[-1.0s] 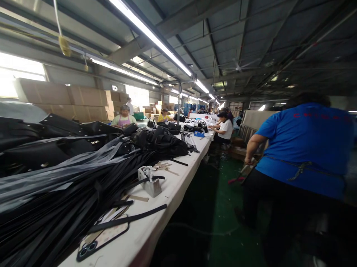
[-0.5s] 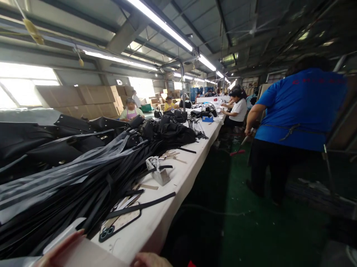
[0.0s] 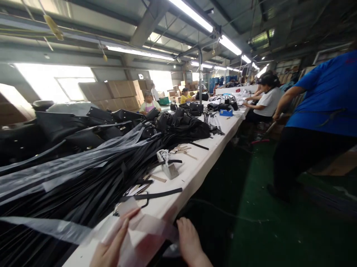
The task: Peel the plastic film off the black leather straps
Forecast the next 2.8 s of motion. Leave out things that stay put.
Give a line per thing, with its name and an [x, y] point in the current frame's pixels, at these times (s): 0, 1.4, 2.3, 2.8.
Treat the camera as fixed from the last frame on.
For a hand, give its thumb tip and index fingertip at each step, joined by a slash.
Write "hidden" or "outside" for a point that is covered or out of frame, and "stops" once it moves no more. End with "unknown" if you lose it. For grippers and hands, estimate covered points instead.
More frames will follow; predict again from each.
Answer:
translucent plastic film sleeve: [142, 226] outside outside outside
left hand: [128, 220]/[137, 211] outside/[107, 266] outside outside
right hand: [183, 235]/[174, 223] outside outside outside

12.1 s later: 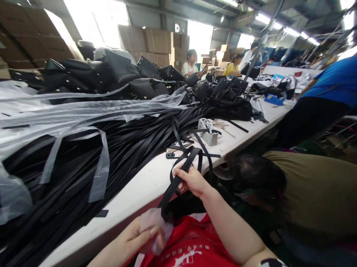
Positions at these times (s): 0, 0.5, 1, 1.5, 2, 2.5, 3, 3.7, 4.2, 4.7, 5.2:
translucent plastic film sleeve: [152, 224] [153, 222] [154, 213] [155, 218] [152, 218] [155, 225] [157, 231] [151, 220] [152, 220] [152, 220] [146, 210]
bunch of black leather straps: [183, 169] [179, 170] [185, 174] [183, 174] [184, 177] [180, 174] [178, 175] [170, 172] [166, 168] [167, 173] [164, 168]
left hand: [160, 227]/[163, 249] [157, 224]/[163, 240] [161, 214]/[166, 223] [164, 216]/[163, 223] [159, 209]/[163, 217] [159, 219]/[167, 220] [161, 225]/[170, 220] [156, 217]/[162, 227] unknown
right hand: [174, 171]/[173, 176] [164, 180]/[163, 182] [184, 164]/[172, 170] [183, 168]/[180, 166] [178, 177]/[176, 175] [173, 180]/[176, 188] [167, 186]/[171, 195] [155, 194]/[162, 201] [153, 188]/[162, 194] [153, 189]/[158, 196] [151, 181]/[152, 185]

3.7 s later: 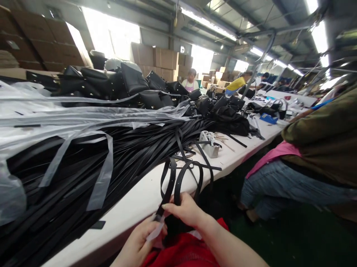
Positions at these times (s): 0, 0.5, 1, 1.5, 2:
translucent plastic film sleeve: [156, 231] [157, 231] [158, 231] [152, 220] [158, 220]
bunch of black leather straps: [176, 182] [173, 177] [173, 182] [170, 177] [191, 193]
right hand: [162, 204]/[167, 211] [161, 197]/[168, 204] [160, 198]/[163, 206] [158, 189]/[157, 194] [210, 166]/[190, 177]

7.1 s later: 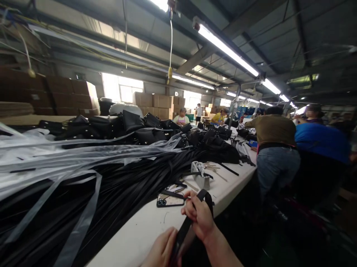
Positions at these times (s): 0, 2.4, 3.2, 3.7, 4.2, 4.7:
translucent plastic film sleeve: [173, 260] [186, 231] [178, 252] [171, 241] [179, 248] [172, 238]
bunch of black leather straps: [189, 219] [200, 182] [199, 187] [193, 176] [197, 177] [191, 157]
left hand: [180, 233]/[180, 246] [190, 197]/[192, 212] [186, 204]/[188, 217] [183, 186]/[185, 198] [187, 200]/[199, 216] [178, 168]/[188, 180]
right hand: [193, 191]/[185, 197] [195, 158]/[191, 167] [198, 153]/[193, 162] [187, 152]/[183, 159] [191, 148]/[187, 155] [183, 142]/[176, 151]

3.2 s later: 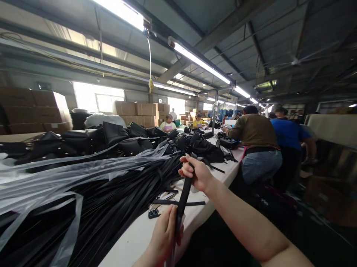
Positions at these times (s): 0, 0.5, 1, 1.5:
translucent plastic film sleeve: [172, 251] [164, 241] [172, 245] [165, 235]
bunch of black leather straps: [186, 187] [179, 177] [183, 178] [175, 161]
left hand: [176, 204]/[179, 217] [171, 188]/[174, 200] [175, 200]/[188, 213] [164, 172]/[175, 182]
right hand: [182, 157]/[179, 165] [171, 156]/[168, 164] [175, 153]/[172, 160] [166, 148]/[161, 158]

